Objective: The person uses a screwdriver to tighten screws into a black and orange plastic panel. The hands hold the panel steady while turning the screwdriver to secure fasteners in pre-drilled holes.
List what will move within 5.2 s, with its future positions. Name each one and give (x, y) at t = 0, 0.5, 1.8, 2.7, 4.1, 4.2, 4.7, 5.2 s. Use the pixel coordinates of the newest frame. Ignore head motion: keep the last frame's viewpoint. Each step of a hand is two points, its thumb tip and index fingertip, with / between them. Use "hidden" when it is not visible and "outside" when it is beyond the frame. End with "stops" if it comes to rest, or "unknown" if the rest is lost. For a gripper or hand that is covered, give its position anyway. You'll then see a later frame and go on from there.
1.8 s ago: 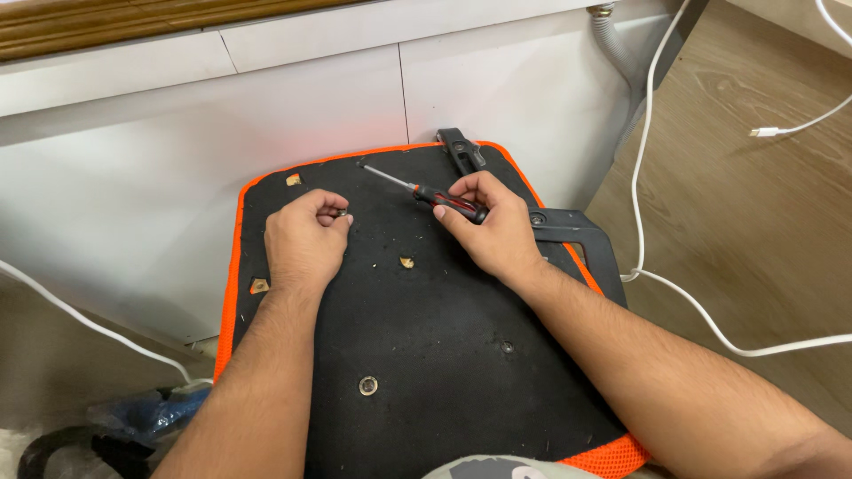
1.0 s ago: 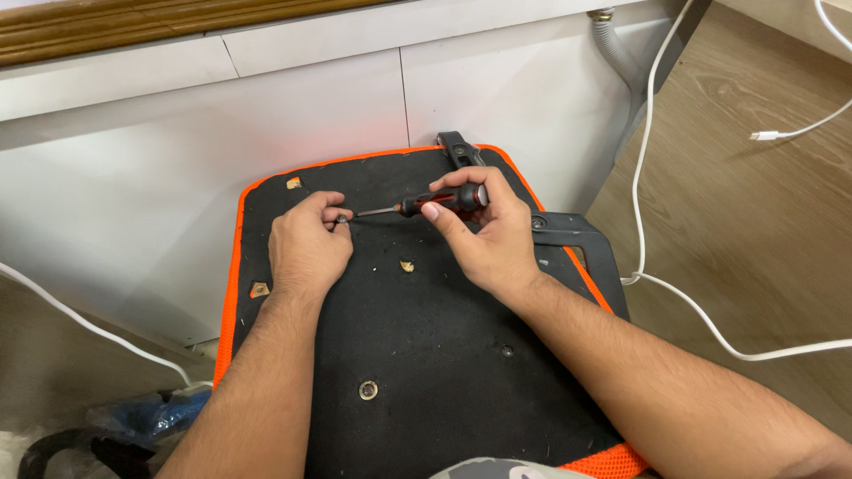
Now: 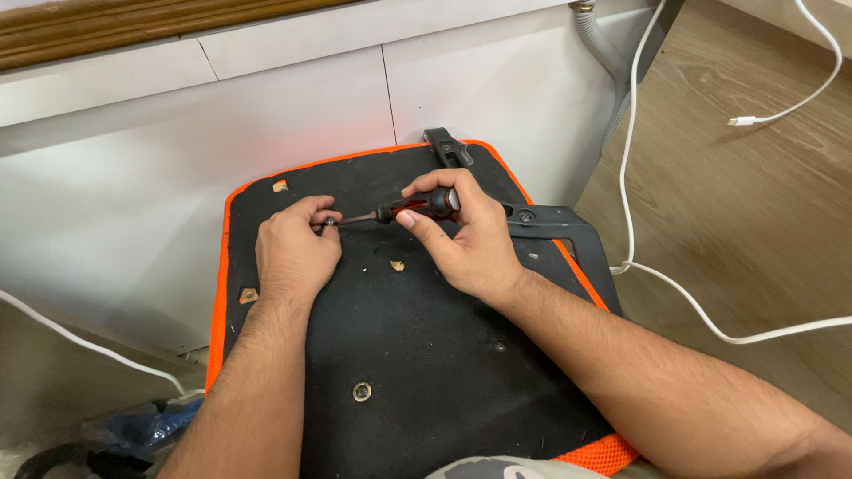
red and black screwdriver: (395, 210) (395, 209) (416, 201) (419, 201) (420, 220) (418, 218) (423, 219) (423, 224)
small metal screw: (328, 222) (329, 221) (347, 216) (347, 219) (341, 220) (339, 219) (345, 219) (348, 217)
left hand: (328, 230)/(332, 204) (331, 230)/(332, 205) (345, 223)/(350, 202) (352, 229)/(343, 200) (344, 222)/(345, 193) (343, 222)/(345, 193) (341, 221)/(344, 188) (341, 219)/(341, 188)
right hand: (406, 218)/(418, 188) (407, 218)/(421, 185) (427, 202)/(440, 179) (429, 197)/(447, 176) (425, 229)/(442, 206) (422, 223)/(442, 207) (430, 233)/(450, 208) (425, 228)/(443, 218)

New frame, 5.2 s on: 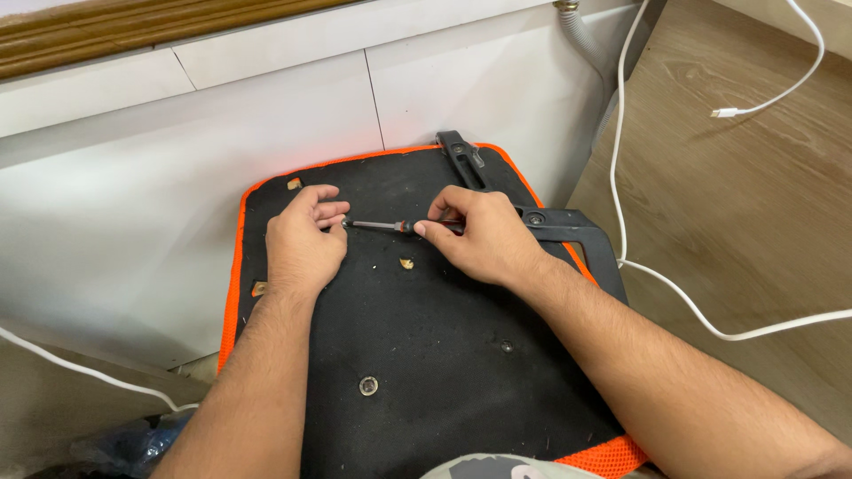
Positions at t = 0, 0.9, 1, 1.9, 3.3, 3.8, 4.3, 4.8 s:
right hand: (419, 232)/(437, 221) (420, 252)/(445, 232) (421, 253)/(446, 234) (413, 242)/(431, 235) (421, 236)/(439, 214) (421, 236)/(440, 213) (414, 235)/(433, 212) (421, 232)/(436, 209)

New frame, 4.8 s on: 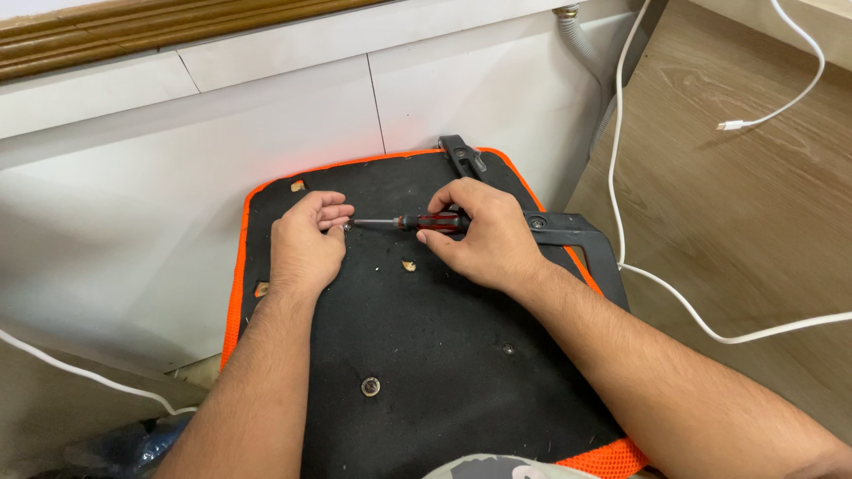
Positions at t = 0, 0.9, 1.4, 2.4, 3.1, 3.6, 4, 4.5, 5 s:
red and black screwdriver: (418, 221) (419, 223) (416, 214) (416, 210) (413, 209) (425, 206) stops
left hand: (335, 225)/(341, 201) (336, 223)/(340, 197) (338, 228)/(344, 223) (338, 229)/(344, 223) (336, 231)/(340, 225) (346, 225)/(352, 220) stops
right hand: (423, 235)/(438, 213) (425, 235)/(440, 213) (424, 227)/(437, 195) (436, 200)/(447, 189) (438, 217)/(444, 186) (442, 210)/(452, 186) (440, 206)/(455, 189) stops

